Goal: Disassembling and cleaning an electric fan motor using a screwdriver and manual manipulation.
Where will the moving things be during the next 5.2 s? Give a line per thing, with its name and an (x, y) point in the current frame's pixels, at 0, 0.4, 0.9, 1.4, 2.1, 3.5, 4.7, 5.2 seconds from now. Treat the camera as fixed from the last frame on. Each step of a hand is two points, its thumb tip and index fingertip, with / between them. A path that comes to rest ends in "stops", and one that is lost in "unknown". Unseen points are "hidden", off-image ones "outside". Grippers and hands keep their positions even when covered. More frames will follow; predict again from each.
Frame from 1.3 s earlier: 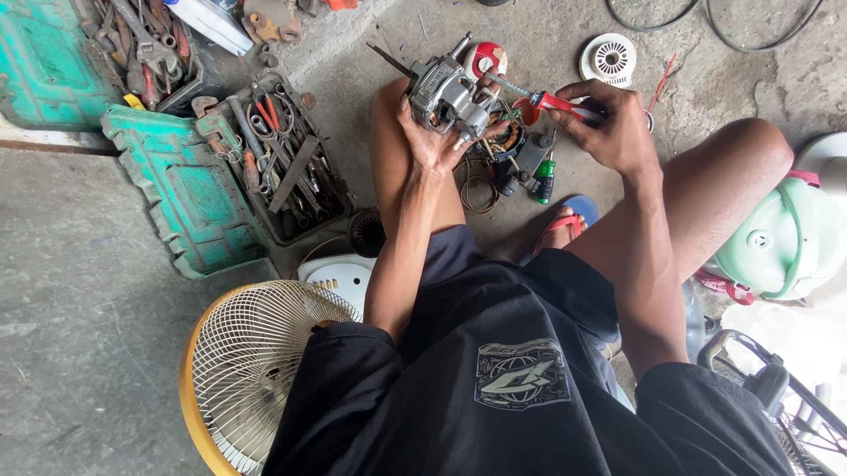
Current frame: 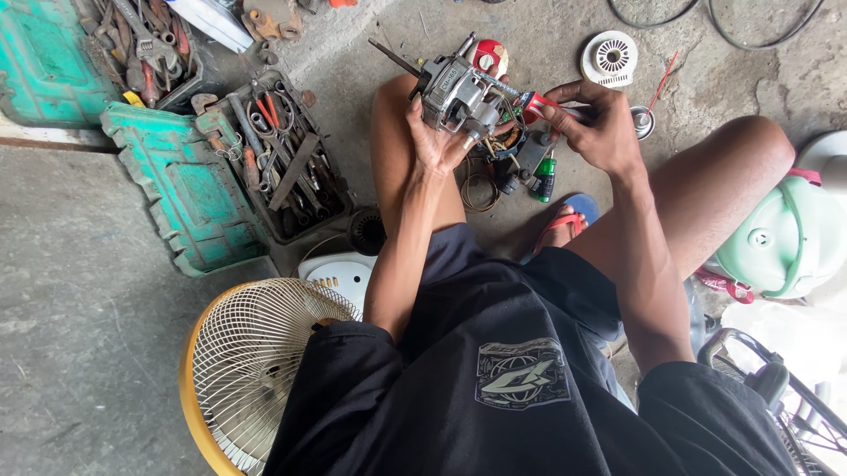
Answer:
red-handled screwdriver: (533, 102) (532, 98) (529, 100) (526, 104) (512, 124) (515, 124) (511, 132) (512, 136)
left hand: (420, 102)/(466, 61) (417, 100)/(458, 68) (418, 99)/(459, 67) (423, 96)/(456, 68) (424, 89)/(466, 63) (430, 92)/(463, 68) (432, 95)/(459, 76) (434, 91)/(456, 79)
right hand: (542, 115)/(547, 101) (542, 119)/(549, 98) (537, 119)/(544, 99) (527, 121)/(540, 100) (522, 141)/(527, 118) (523, 137)/(529, 122) (511, 145)/(514, 157) (510, 141)/(515, 162)

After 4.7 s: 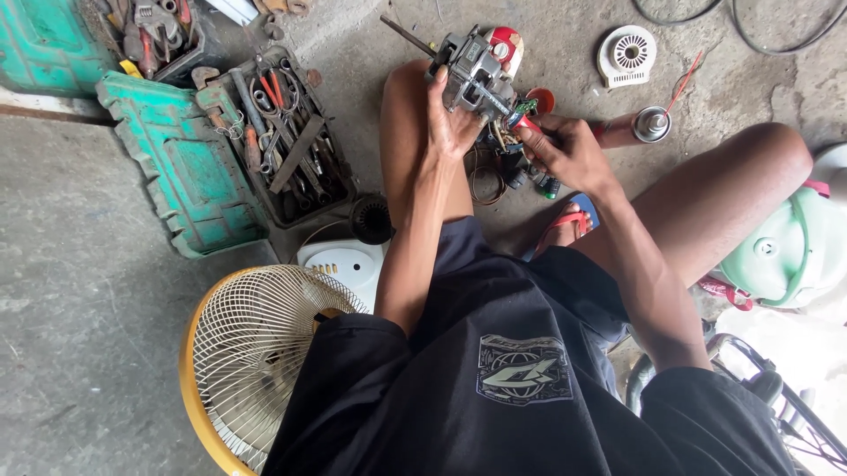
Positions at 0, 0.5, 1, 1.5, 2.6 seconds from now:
metal fan motor: (471, 74) (472, 75) (471, 73) (504, 69) (512, 108)
red-handled screwdriver: (521, 122) (523, 126) (556, 96) (568, 75) (572, 86)
left hand: (441, 79)/(468, 60) (442, 75)/(466, 63) (442, 69)/(466, 57) (479, 50)/(481, 42) (469, 123)/(522, 56)
right hand: (521, 136)/(523, 148) (521, 131)/(524, 153) (537, 130)/(547, 118) (512, 116)/(546, 87) (546, 161)/(542, 113)

